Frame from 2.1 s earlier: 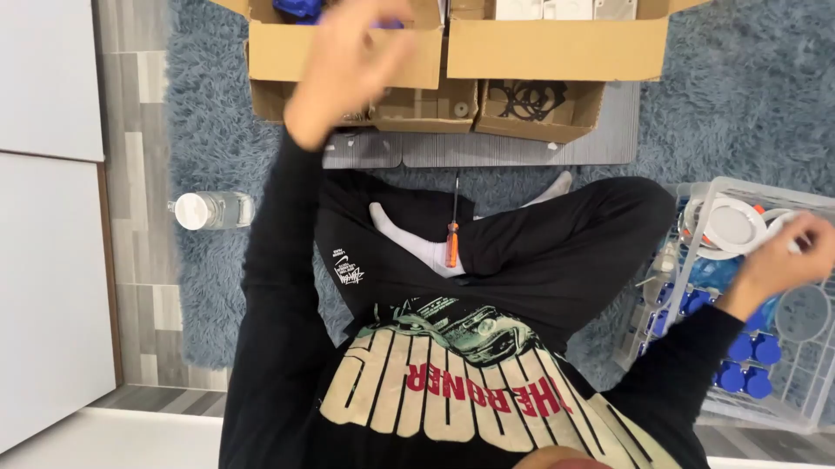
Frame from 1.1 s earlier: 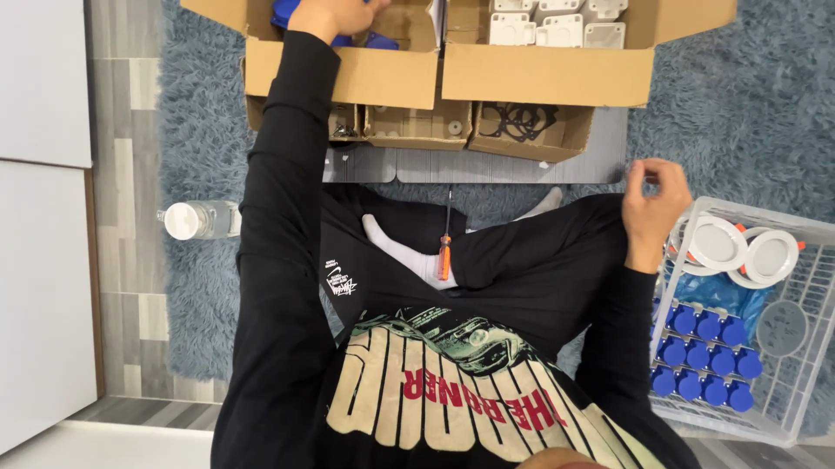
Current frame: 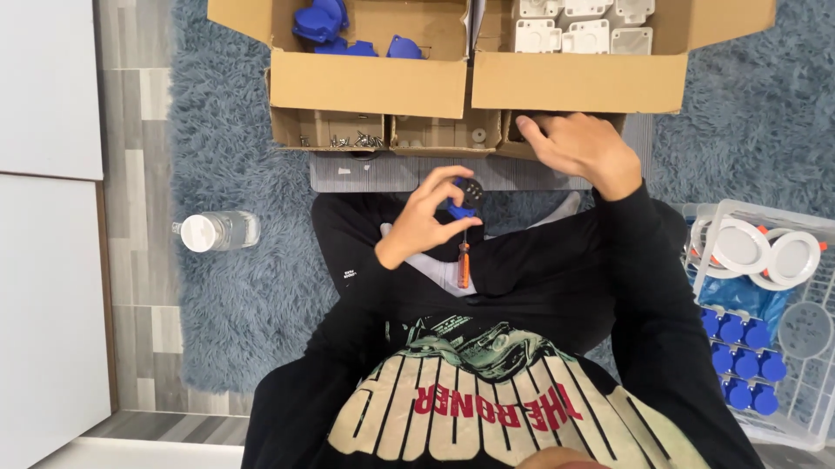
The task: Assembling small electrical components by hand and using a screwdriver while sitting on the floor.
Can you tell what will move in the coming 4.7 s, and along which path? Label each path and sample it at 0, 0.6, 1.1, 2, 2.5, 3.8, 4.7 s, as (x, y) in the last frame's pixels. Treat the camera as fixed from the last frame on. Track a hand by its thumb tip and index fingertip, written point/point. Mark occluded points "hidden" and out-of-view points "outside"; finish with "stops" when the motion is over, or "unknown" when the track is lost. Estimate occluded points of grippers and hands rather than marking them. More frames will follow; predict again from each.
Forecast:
blue socket with black terminal back: (465, 197) (474, 190) (476, 188) (476, 187) (478, 186) (483, 184) (484, 180)
black rubber gasket: hidden hidden hidden hidden hidden (559, 168) (498, 217)
left hand: (478, 222)/(457, 207) (481, 209)/(468, 200) (482, 209)/(467, 202) (483, 210)/(465, 203) (484, 209)/(467, 202) (489, 203)/(475, 187) (482, 217)/(487, 214)
right hand: (522, 124)/(537, 140) (516, 124)/(538, 144) (513, 125)/(535, 159) (524, 138)/(528, 142) (517, 138)/(524, 150) (572, 164)/(571, 160) (508, 212)/(510, 209)

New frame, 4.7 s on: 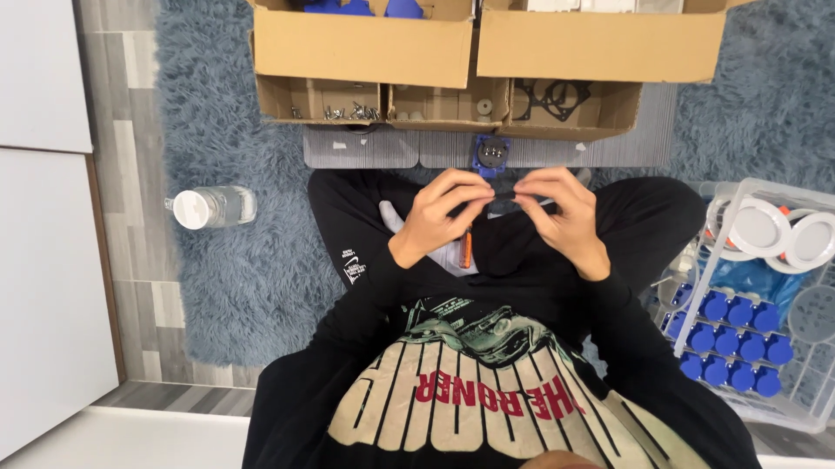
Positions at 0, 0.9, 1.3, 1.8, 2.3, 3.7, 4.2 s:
blue socket with black terminal back: (491, 155) (496, 163) (498, 163) (496, 164) (495, 162) (498, 173) (500, 184)
black rubber gasket: (504, 195) (497, 161) (497, 159) (495, 162) (495, 162) (497, 170) (501, 179)
left hand: (487, 195)/(492, 192) (478, 173)/(483, 168) (479, 168)/(484, 167) (482, 170)/(485, 169) (481, 180)/(481, 177) (491, 195)/(482, 167) (494, 202)/(496, 174)
right hand: (515, 190)/(517, 186) (509, 175)/(511, 171) (511, 171)/(510, 168) (509, 171)/(507, 169) (509, 174)/(506, 172) (520, 165)/(516, 161) (517, 172)/(518, 168)

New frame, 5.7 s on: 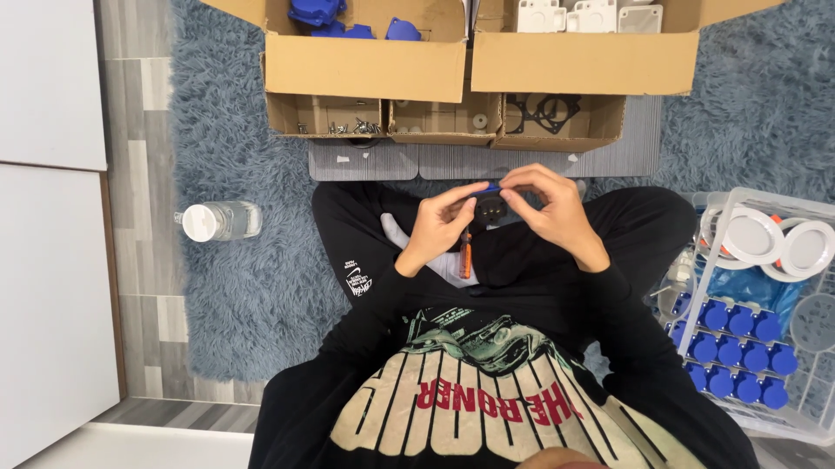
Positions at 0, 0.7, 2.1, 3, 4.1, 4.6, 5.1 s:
blue socket with black terminal back: (489, 202) (488, 202) (484, 189) (477, 185) (432, 188) stops
black rubber gasket: (489, 197) (488, 197) (484, 189) (477, 185) (429, 189) stops
white plastic socket housing: hidden hidden hidden hidden hidden outside (549, 49)
left hand: (474, 202)/(485, 185) (475, 197)/(483, 185) (465, 199)/(473, 162) (456, 195)/(467, 156) (427, 214)/(427, 162) (419, 200)/(431, 165) (441, 213)/(425, 170)
right hand: (505, 193)/(504, 187) (503, 194)/(502, 186) (498, 203)/(498, 161) (492, 204)/(493, 163) unknown

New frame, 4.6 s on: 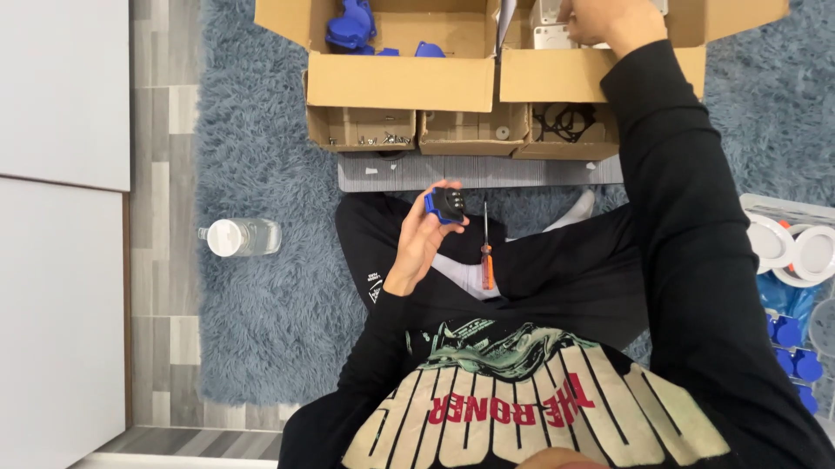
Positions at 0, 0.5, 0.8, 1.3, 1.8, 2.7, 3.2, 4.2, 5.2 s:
blue socket with black terminal back: (445, 206) (449, 205) (451, 207) (492, 234) (496, 233) (467, 228) (466, 227) (442, 223) (440, 220)
white plastic socket housing: (549, 10) (555, 78) (560, 136) (504, 229) (507, 232) (486, 220) (484, 220) (461, 215) (460, 213)
left hand: (438, 216)/(448, 183) (459, 229)/(442, 188) (461, 233)/(446, 190) (503, 257)/(491, 215) (499, 256)/(495, 214) (475, 235)/(475, 203) (473, 233)/(474, 200) (465, 223)/(453, 199) (460, 218)/(450, 196)

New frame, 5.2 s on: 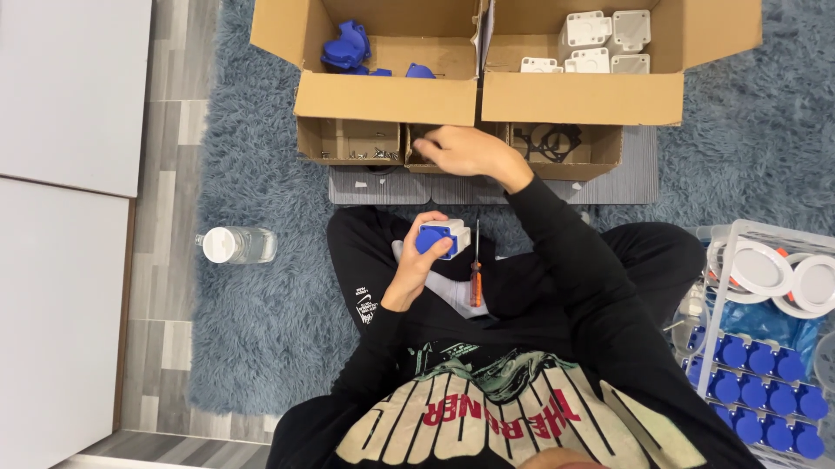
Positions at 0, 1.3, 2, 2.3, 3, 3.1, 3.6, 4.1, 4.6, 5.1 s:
blue socket with black terminal back: (434, 241) (443, 242) (456, 248) (474, 257) (461, 251) (460, 248) (462, 228) (475, 207) (483, 199) (477, 196)
white plastic socket housing: (454, 234) (460, 237) (466, 238) (475, 237) (469, 236) (469, 235) (473, 219) (479, 208) (483, 202) (476, 202)
small round grommet: hidden (473, 238) (481, 242) (481, 242) (482, 241) (481, 239) (478, 221) (487, 203) (495, 196) (492, 196)
left hand: (453, 239)/(445, 218) (458, 235)/(455, 220) (477, 247)/(463, 223) (500, 263)/(472, 229) (479, 260)/(464, 226) (477, 257)/(463, 224) (476, 236)/(461, 201) (486, 228)/(470, 190) (492, 222)/(471, 177) (449, 223)/(432, 223)
right hand: (421, 145)/(433, 164) (483, 249)/(476, 241) (485, 250)/(486, 241) (492, 240)/(490, 230) (610, 442)/(583, 419) (602, 443)/(584, 419) (592, 403)/(560, 407) (619, 430)/(611, 416) (620, 432)/(619, 414) (605, 270)/(625, 302)

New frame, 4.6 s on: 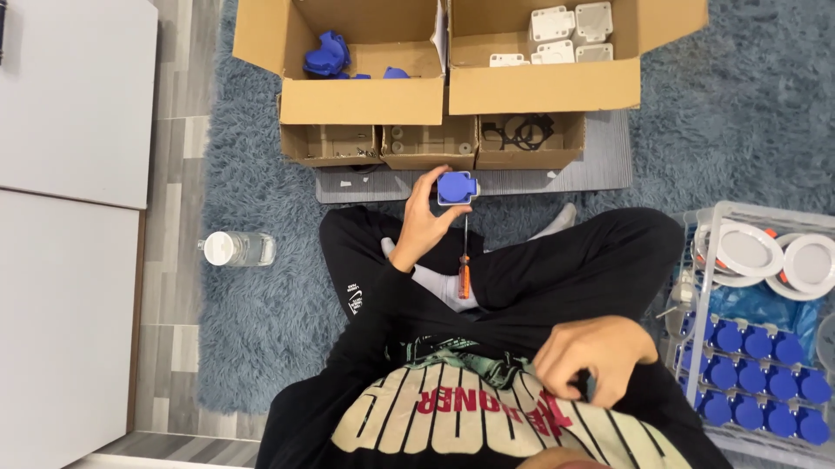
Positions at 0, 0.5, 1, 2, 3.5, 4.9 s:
orange-handled screwdriver: (465, 261) (465, 261) (465, 261) (463, 263) (356, 117) (506, 165)
left hand: (470, 211)/(447, 169) (430, 215)/(412, 215) (243, 316)/(250, 329) (452, 298)/(456, 284) (413, 231)/(403, 230) (419, 215)/(422, 202)
right hand: (590, 408)/(589, 390) (583, 254)/(604, 285) (749, 340)/(732, 375) (472, 303)/(465, 285) (389, 164)/(401, 155) (565, 187)/(607, 165)

